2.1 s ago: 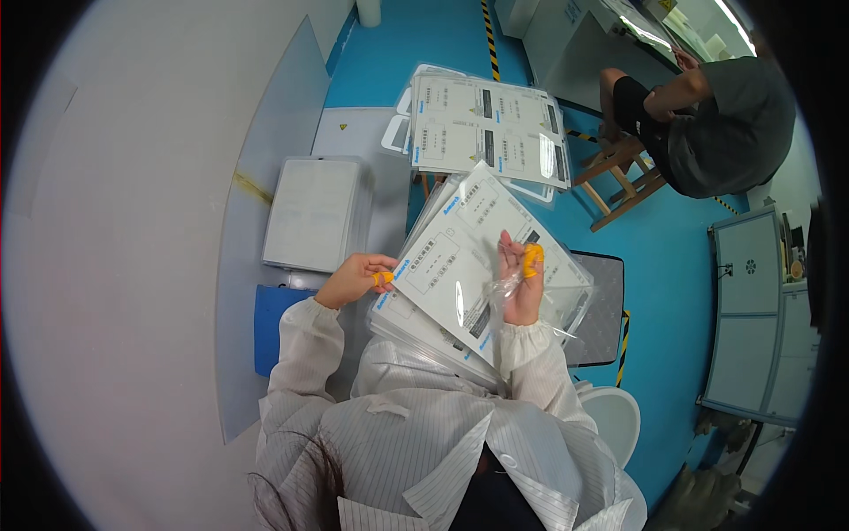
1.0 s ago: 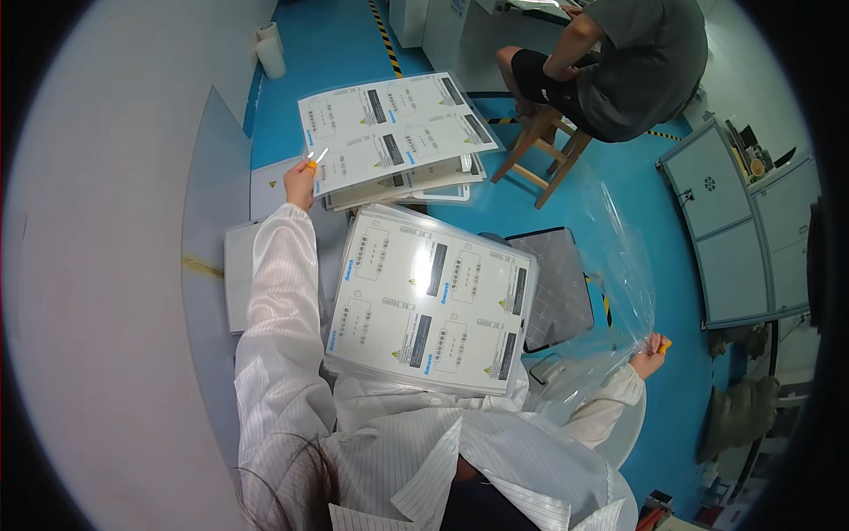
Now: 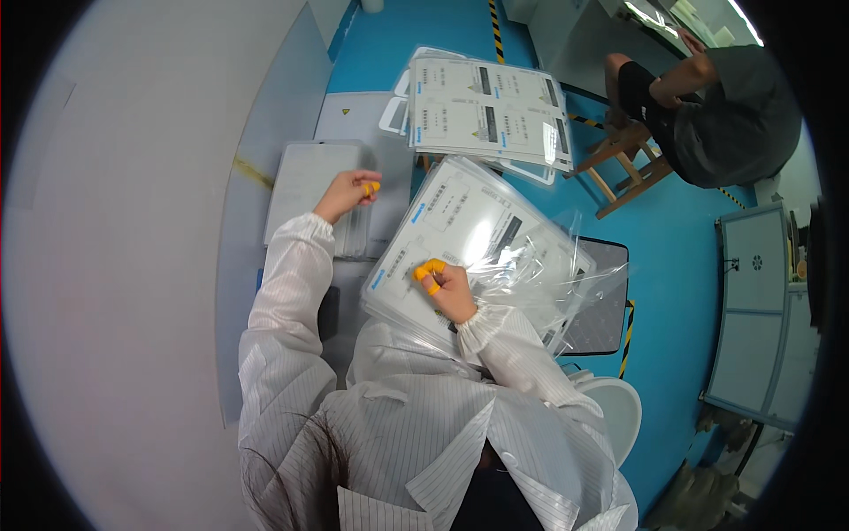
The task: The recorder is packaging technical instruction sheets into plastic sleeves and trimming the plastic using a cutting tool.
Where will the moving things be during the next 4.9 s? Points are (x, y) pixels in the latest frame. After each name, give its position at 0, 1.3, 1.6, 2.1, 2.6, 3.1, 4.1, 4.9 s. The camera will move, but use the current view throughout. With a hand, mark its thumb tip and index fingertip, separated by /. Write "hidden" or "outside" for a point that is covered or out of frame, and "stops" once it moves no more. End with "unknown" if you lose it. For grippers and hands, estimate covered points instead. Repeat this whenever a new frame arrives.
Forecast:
white printed label sheet: (475, 255) (477, 241) (473, 243) (475, 238) (474, 227) (487, 94) (488, 105) (483, 105)
white printed label sheet: hidden hidden hidden hidden (488, 255) (488, 255) (488, 255) (471, 241)
bunch of clear plastic film: (547, 279) (521, 269) (524, 268) (543, 269) (579, 285) (642, 344) (602, 316) (542, 278)
left hand: (373, 185)/(378, 176) (376, 241)/(383, 234) (376, 239)/(384, 233) (375, 235)/(386, 226) (399, 169)/(411, 158) (402, 101)/(403, 91) (407, 95)/(403, 87) (369, 238)/(380, 232)
right hand: (424, 274)/(422, 276) (381, 263)/(395, 249) (394, 253)/(403, 244) (523, 211)/(514, 211) (601, 236)/(595, 238) (694, 404)/(690, 402) (641, 344)/(609, 320) (374, 277)/(392, 261)

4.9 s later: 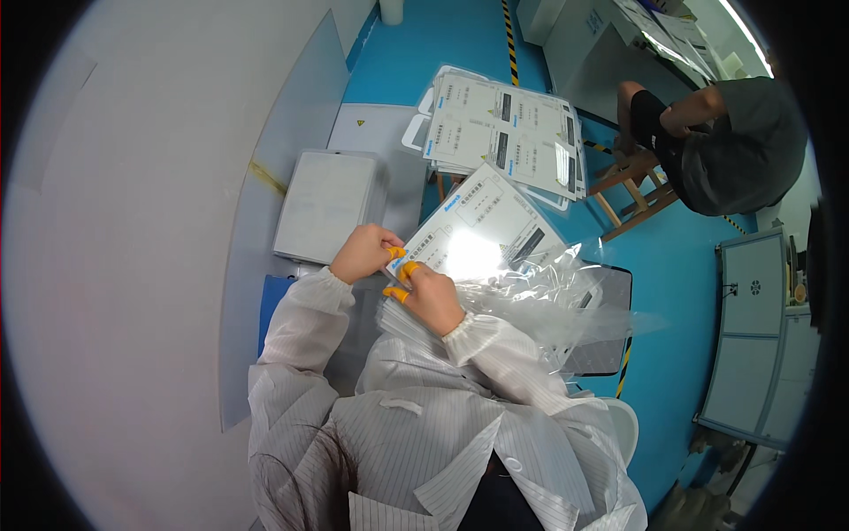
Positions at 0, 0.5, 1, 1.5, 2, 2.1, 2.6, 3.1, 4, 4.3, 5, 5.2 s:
white printed label sheet: (488, 263) (489, 262) (489, 264) (490, 265) (496, 265) (496, 264) (499, 261) (501, 121) (509, 129) stops
bunch of clear plastic film: (554, 303) (556, 302) (556, 301) (548, 300) (560, 294) (561, 297) (581, 309) (624, 364) (625, 347) (621, 343) hidden hidden
left hand: (390, 254)/(400, 248) (392, 255)/(402, 248) (394, 257)/(401, 253) (393, 263)/(402, 258) (390, 263)/(403, 254) (390, 265)/(403, 256) (435, 225)/(445, 210) (416, 130)/(419, 119) (615, 295)/(722, 234) (412, 399)/(710, 447) (576, 471)/(732, 454) (606, 438)/(765, 379)
right hand: (392, 293)/(412, 278) (412, 275)/(426, 266) (412, 275)/(423, 268) (409, 288)/(417, 281) (466, 259)/(465, 252) (501, 254)/(499, 249) (548, 259)/(542, 259) (659, 413)/(652, 413) (694, 392)/(689, 372) (690, 391)/(682, 369) (607, 435)/(610, 438) (617, 438)/(620, 438)

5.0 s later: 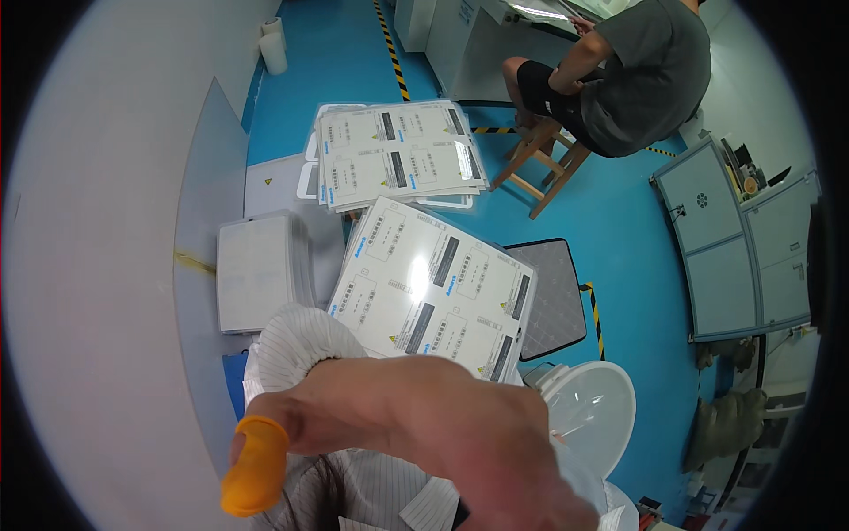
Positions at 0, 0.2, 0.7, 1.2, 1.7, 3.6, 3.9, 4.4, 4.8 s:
white printed label sheet: (434, 293) (434, 293) (434, 293) (415, 292) (419, 291) (406, 264) (397, 141) (381, 145) (385, 146)
bunch of clear plastic film: hidden hidden hidden hidden hidden (516, 274) (625, 273) (590, 341) (468, 334)
left hand: (273, 506)/outside (280, 483)/(455, 477) (278, 303)/(314, 235) (318, 322)/(319, 306) (322, 324)/(322, 306) (318, 245)/(322, 235) (311, 174)/(311, 165) (307, 165)/(304, 163) (319, 265)/(324, 261)
right hand: (604, 393)/(609, 393) (615, 392)/(619, 390) (619, 299)/(624, 291) (372, 321)/(367, 308) (354, 308)/(361, 300) (547, 261)/(544, 267) (662, 346)/(660, 349) (687, 341)/(684, 337) (381, 321)/(376, 323)

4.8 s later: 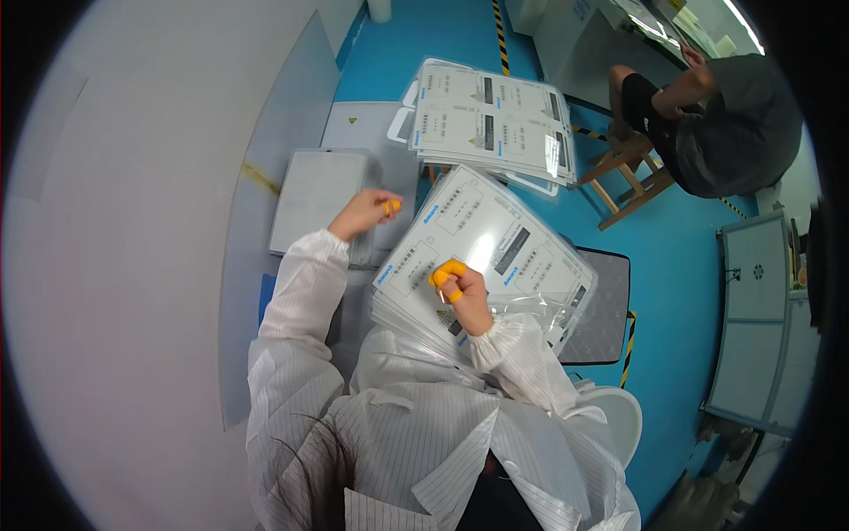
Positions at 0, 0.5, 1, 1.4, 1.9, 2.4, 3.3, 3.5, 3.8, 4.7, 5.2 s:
white printed label sheet: (484, 265) (479, 263) (479, 264) (480, 262) (492, 253) (489, 256) (491, 117) stops
bunch of clear plastic film: (524, 316) (520, 308) (519, 316) (527, 319) (501, 300) (561, 300) (664, 355) (660, 345) (601, 313) (510, 275) (512, 269)
left hand: (395, 206)/(400, 204) (376, 264)/(387, 248) (379, 268)/(389, 259) (378, 258)/(386, 245) (381, 244)/(388, 229) (423, 209)/(433, 203) (411, 114)/(412, 104) (415, 112)/(414, 104) (403, 113)/(399, 105) (386, 260)/(398, 250) (387, 260)/(400, 246)
right hand: (445, 276)/(439, 277) (406, 271)/(414, 267) (399, 279)/(415, 269) (408, 282)/(410, 273) (501, 250)/(494, 244) (569, 260)/(566, 263) (699, 426)/(694, 427) (707, 414)/(701, 412) (694, 358)/(685, 344) (402, 277)/(414, 266) (420, 269)/(423, 261)

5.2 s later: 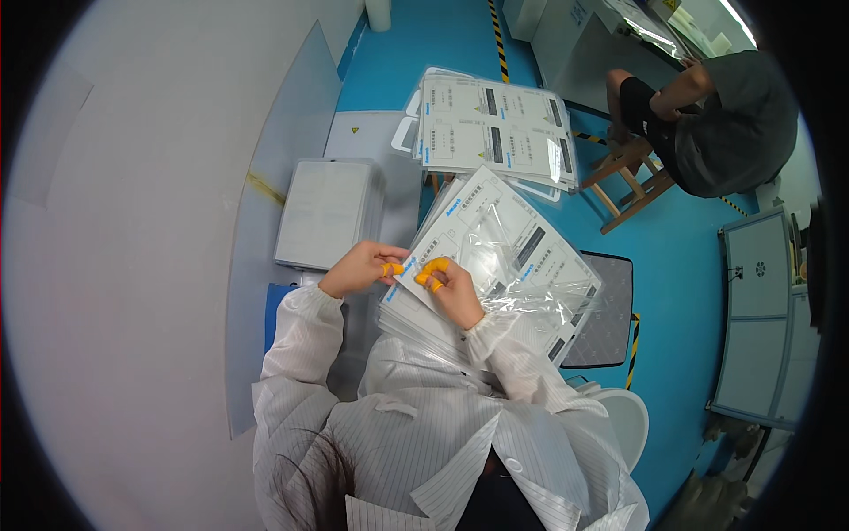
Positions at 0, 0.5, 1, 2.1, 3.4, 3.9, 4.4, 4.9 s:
white printed label sheet: (496, 265) (495, 260) (508, 141) (499, 125) stops
bunch of clear plastic film: (517, 276) (523, 275) (672, 304) (577, 294) (568, 294) (549, 301) (539, 311) (520, 299)
left hand: (395, 269)/(408, 256) (423, 228)/(436, 221) (408, 138)/(413, 128) (394, 198)/(398, 196) (380, 292)/(381, 288) (388, 293)/(392, 286) (388, 294)/(393, 286) (393, 283)/(401, 273)
right hand: (428, 278)/(430, 269) (508, 255)/(503, 248) (686, 385)/(684, 384) (451, 286)/(445, 286) (474, 248)/(469, 248) (421, 297)/(426, 288) (410, 309)/(421, 296) (406, 310)/(411, 300)

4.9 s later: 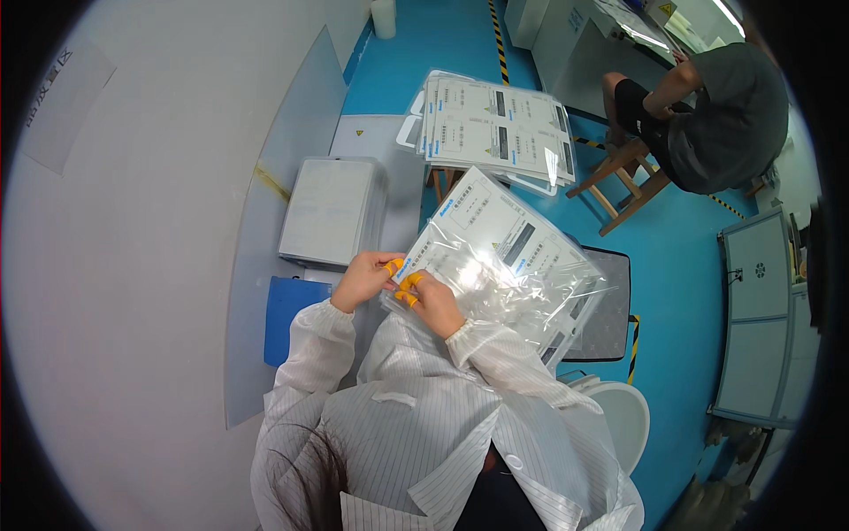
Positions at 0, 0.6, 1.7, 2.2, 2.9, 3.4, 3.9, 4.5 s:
white printed label sheet: (496, 267) (500, 255) (491, 227) (499, 115) stops
bunch of clear plastic film: (520, 285) (521, 279) (587, 280) (626, 365) (608, 291) (552, 270) (543, 277) (548, 279)
left hand: (396, 267)/(404, 258) (395, 267)/(405, 255) (403, 182)/(410, 174) (424, 117)/(422, 112) (425, 131)/(420, 123) (393, 264)/(398, 259) (399, 262)/(407, 249) (385, 270)/(402, 256)
right hand: (408, 294)/(413, 285) (424, 279)/(425, 269) (630, 282)/(624, 285) (677, 419)/(671, 420) (639, 312)/(617, 297) (454, 241)/(447, 247) (412, 277)/(423, 266) (430, 269)/(429, 264)

